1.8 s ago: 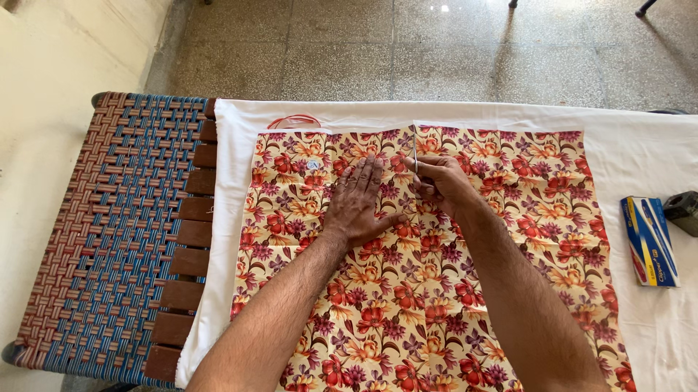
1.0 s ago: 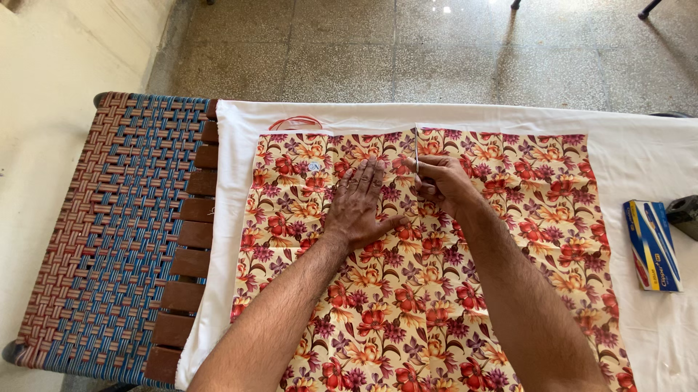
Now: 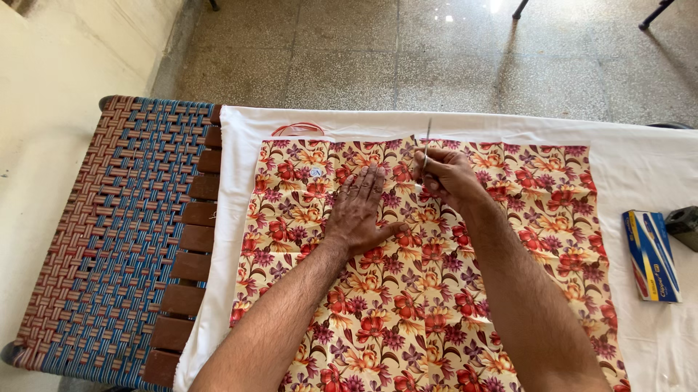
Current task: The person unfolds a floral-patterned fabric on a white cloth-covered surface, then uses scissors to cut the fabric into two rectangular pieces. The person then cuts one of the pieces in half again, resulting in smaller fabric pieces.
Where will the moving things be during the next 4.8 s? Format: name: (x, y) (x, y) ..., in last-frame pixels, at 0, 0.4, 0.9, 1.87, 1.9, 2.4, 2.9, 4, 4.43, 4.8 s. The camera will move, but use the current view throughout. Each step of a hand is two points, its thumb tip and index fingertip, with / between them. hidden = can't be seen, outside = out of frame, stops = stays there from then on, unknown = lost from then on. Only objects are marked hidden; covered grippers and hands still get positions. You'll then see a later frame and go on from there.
small metal scissors: (425, 154) (478, 211) (523, 270) (590, 307) stops
floral sheet with white back: (326, 272) (326, 272) (326, 272) (326, 272) (326, 272) (334, 272) (411, 274) (480, 256) (437, 267) (426, 240)
left hand: (403, 228)/(379, 171) (391, 212)/(376, 169) (416, 257)/(411, 240) (404, 277)/(394, 250) (400, 278)/(390, 251) (387, 309)/(355, 251) (382, 285)/(365, 243) (365, 236)/(356, 232) (408, 275)/(396, 237) (410, 301)/(400, 253)
right hand: (419, 154)/(411, 155) (474, 227)/(474, 220) (517, 286)/(529, 279) (498, 292)/(504, 271) (488, 289)/(494, 267) (405, 256)/(414, 248) (492, 233)/(494, 219) (501, 341)/(499, 336) (440, 362)/(438, 351) (572, 292)/(573, 281)

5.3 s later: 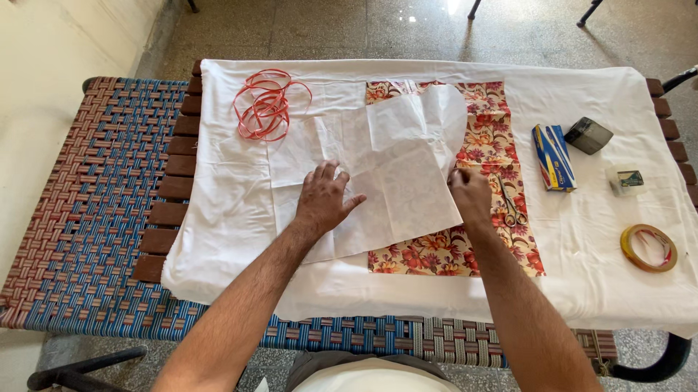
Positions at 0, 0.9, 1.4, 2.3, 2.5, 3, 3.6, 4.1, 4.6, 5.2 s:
small metal scissors: (508, 203) (508, 203) (501, 183) (427, 190) (378, 202) (365, 202) (397, 228) (379, 247) stops
left hand: (365, 201)/(347, 173) (362, 218)/(359, 173) (359, 223)/(359, 175) (369, 194)/(367, 181) (374, 185)/(374, 187) (361, 183)/(365, 183) (355, 257)/(353, 233) (358, 256)/(356, 236) (350, 251)/(352, 249) (362, 255)/(359, 239)
right hand: (450, 170)/(453, 169) (425, 181)/(433, 157) (488, 183)/(500, 168) (427, 185)/(426, 177) (378, 197)/(376, 192) (375, 217)/(367, 208) (390, 238)/(398, 229) (385, 256)/(386, 240) (392, 251)/(393, 238) (389, 245)/(390, 235)

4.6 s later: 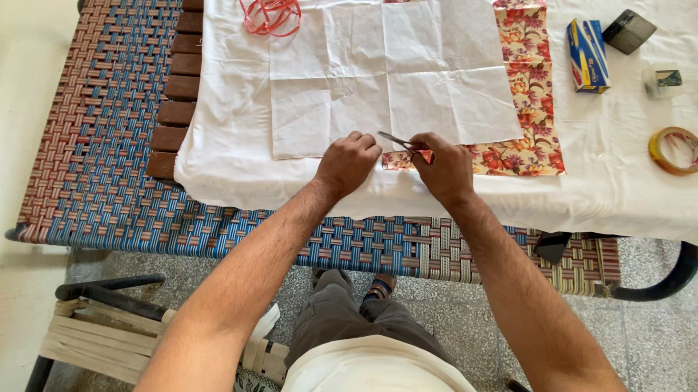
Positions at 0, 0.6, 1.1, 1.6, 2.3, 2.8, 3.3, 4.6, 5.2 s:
small metal scissors: (405, 144) (403, 138) (408, 183) (406, 158) (405, 154) (405, 156) (404, 153) (401, 145) (401, 145)
left hand: (370, 155)/(372, 153) (383, 155)/(380, 136) (381, 147)/(382, 140) stops
right hand: (413, 152)/(415, 139) (412, 144)/(413, 132) (417, 186)/(397, 206) (408, 162)/(396, 179) (405, 162)/(396, 173) (401, 166)/(395, 172) (402, 159)/(394, 171) (401, 144)/(389, 162) (397, 150)/(389, 161)

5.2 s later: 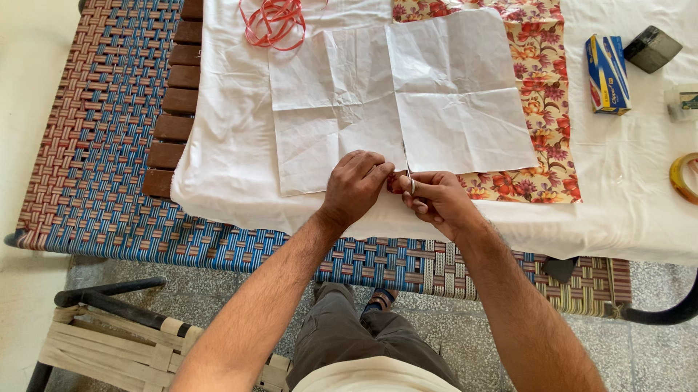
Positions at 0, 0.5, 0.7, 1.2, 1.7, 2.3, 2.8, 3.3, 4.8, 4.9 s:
small metal scissors: (410, 175) (409, 168) (406, 169) (404, 166) (402, 161) (399, 155) (396, 156) (398, 154) (399, 149) (398, 148)
floral sheet with white back: (395, 93) (393, 98) (392, 96) (393, 92) (389, 83) (384, 84) (380, 83) (383, 85) (391, 92) (390, 91)
left hand: (388, 172)/(389, 165) (385, 163)/(384, 156) (385, 162)/(383, 155) (384, 163)/(383, 156) (383, 166)/(380, 160) (381, 165)/(379, 159) (374, 168)/(371, 156) (374, 162)/(375, 148) (373, 169)/(372, 163) (373, 169)/(372, 162)
right hand: (405, 177)/(396, 186) (418, 161)/(400, 189) (417, 164)/(399, 193) (416, 167)/(397, 191) (403, 163)/(391, 180) (405, 159)/(393, 178) (401, 164)/(391, 179) (399, 162)/(392, 177) (401, 152)/(391, 168) (401, 152)/(391, 167)

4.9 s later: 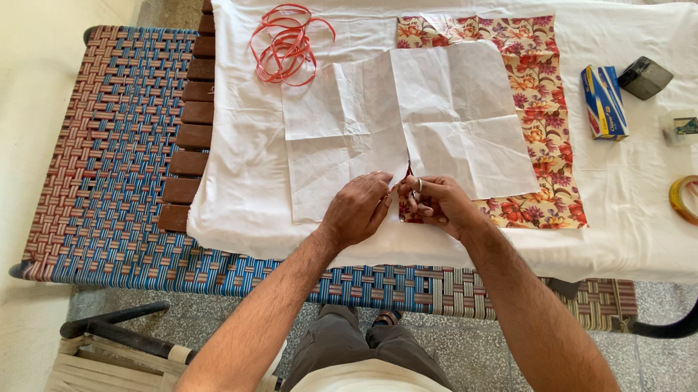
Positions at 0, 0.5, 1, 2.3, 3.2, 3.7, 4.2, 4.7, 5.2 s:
small metal scissors: (410, 174) (410, 172) (412, 168) (410, 163) (408, 156) (405, 156) (403, 150) (402, 151) (399, 147)
floral sheet with white back: (402, 122) (403, 124) (401, 122) (399, 124) (397, 123) (393, 123) stops
right hand: (413, 178)/(403, 193) (412, 178)/(402, 189) (413, 172)/(402, 185) (410, 168)/(408, 178) (408, 158)/(414, 174) (403, 159)/(408, 170) (402, 154)/(408, 164) (401, 156)/(402, 165) (397, 149)/(402, 160)

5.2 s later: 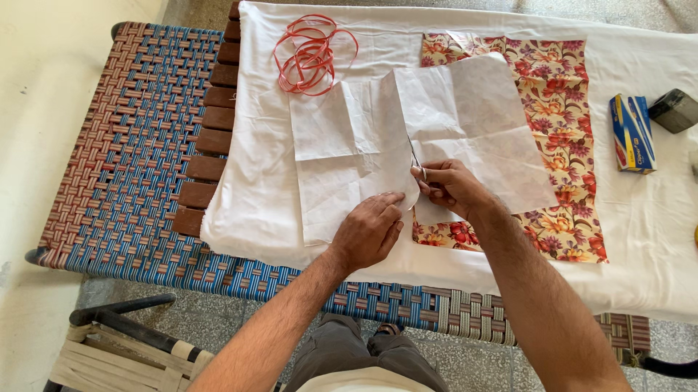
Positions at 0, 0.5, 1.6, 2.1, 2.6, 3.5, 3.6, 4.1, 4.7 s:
small metal scissors: (418, 166) (416, 161) (412, 157) (410, 156) (408, 154) (405, 146) (403, 144) (402, 146) (400, 136)
left hand: (400, 221)/(395, 216) (400, 223)/(395, 217) (394, 201)/(386, 191) (377, 168)/(352, 122) (379, 167)/(346, 121) stops
right hand: (416, 168)/(420, 179) (415, 164)/(412, 174) (410, 160)/(407, 169) (405, 157)/(410, 168) (406, 154)/(412, 165) (399, 144)/(408, 158) (400, 143)/(406, 158) (398, 147)/(405, 157) (395, 134)/(403, 148)

